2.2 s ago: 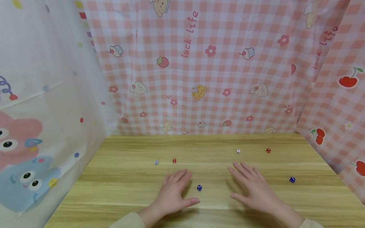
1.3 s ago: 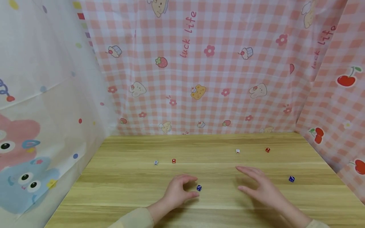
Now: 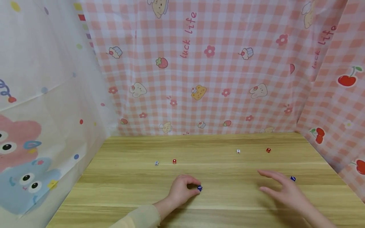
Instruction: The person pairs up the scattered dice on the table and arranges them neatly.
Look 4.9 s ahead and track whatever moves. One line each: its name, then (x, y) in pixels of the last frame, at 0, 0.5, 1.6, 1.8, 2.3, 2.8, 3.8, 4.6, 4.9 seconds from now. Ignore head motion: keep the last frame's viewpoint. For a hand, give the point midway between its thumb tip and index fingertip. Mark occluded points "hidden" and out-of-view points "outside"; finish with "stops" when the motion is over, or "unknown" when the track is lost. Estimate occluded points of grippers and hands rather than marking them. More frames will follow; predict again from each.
blue die: (200, 188) (200, 191) (203, 197) (204, 198) (205, 200) stops
blue die: (293, 179) (293, 179) (293, 179) (293, 179) (293, 179) (293, 179) (293, 179) (287, 182) (281, 184)
left hand: (199, 184) (200, 187) (202, 193) (203, 195) stops
right hand: (255, 177) (268, 175) (287, 169) (287, 169) (286, 171) (286, 173) (284, 175) (280, 178) (274, 179)

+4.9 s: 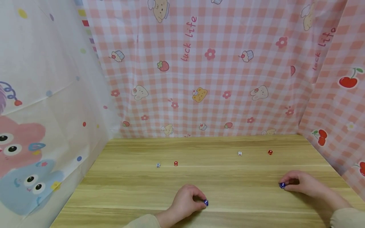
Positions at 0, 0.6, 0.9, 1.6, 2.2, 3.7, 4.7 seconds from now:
blue die: (282, 186) (266, 188) (258, 190) (242, 195) (228, 199) (211, 203) (211, 203)
left hand: (205, 199) (205, 200) (205, 200) (205, 200) (205, 200) (201, 196) (180, 180)
right hand: (276, 182) (260, 186) (253, 188) (238, 192) (225, 197) (209, 200) (209, 200)

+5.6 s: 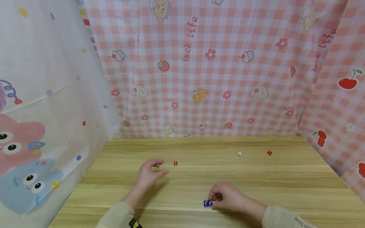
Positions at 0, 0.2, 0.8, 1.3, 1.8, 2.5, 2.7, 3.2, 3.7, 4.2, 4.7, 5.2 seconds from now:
white die: (157, 166) (157, 166) (157, 166) (157, 166) (157, 166) (157, 165) (157, 165) (158, 165) (158, 167) (161, 169) (166, 172) (172, 175)
left hand: (166, 164) (163, 161) (157, 158) (158, 159) (158, 161) (158, 162) (158, 162) (158, 163) (159, 165) (161, 168) (166, 171) (172, 173)

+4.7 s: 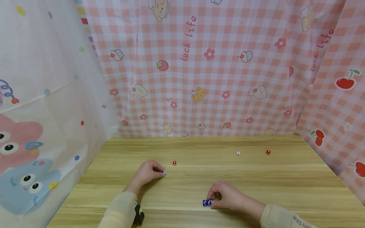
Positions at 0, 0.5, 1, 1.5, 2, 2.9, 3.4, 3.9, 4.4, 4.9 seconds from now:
white die: (165, 172) (171, 175) (178, 176) (185, 179) (194, 182) (200, 185) stops
left hand: (165, 170) (171, 173) (177, 174) (185, 176) (192, 180) (198, 183) stops
right hand: (207, 200) (207, 200) (207, 200) (207, 200) (207, 200) (208, 199) (214, 196) (225, 181) (236, 161) (239, 153)

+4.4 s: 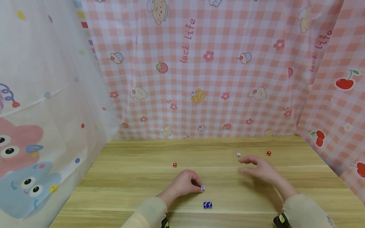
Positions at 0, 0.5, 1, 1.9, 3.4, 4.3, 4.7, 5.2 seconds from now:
white die: (238, 155) (238, 155) (238, 155) (238, 155) (239, 156) (234, 163) (231, 168) (225, 173)
right hand: (236, 162) (240, 154) (238, 153) (236, 153) (235, 155) (231, 162) (227, 166) (222, 172)

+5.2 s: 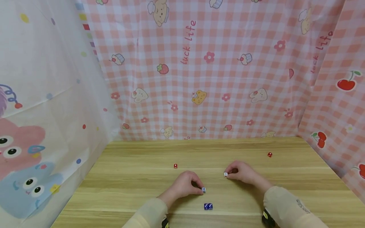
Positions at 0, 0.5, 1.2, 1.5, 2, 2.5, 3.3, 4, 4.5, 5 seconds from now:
white die: (226, 174) (221, 179) (215, 185) (213, 187) (209, 189) stops
left hand: (202, 188) (202, 188) (202, 188) (202, 187) (202, 187) (202, 188) (198, 186) (183, 177) (175, 169) (173, 165)
right hand: (223, 173) (218, 177) (212, 183) (210, 184) (207, 186) stops

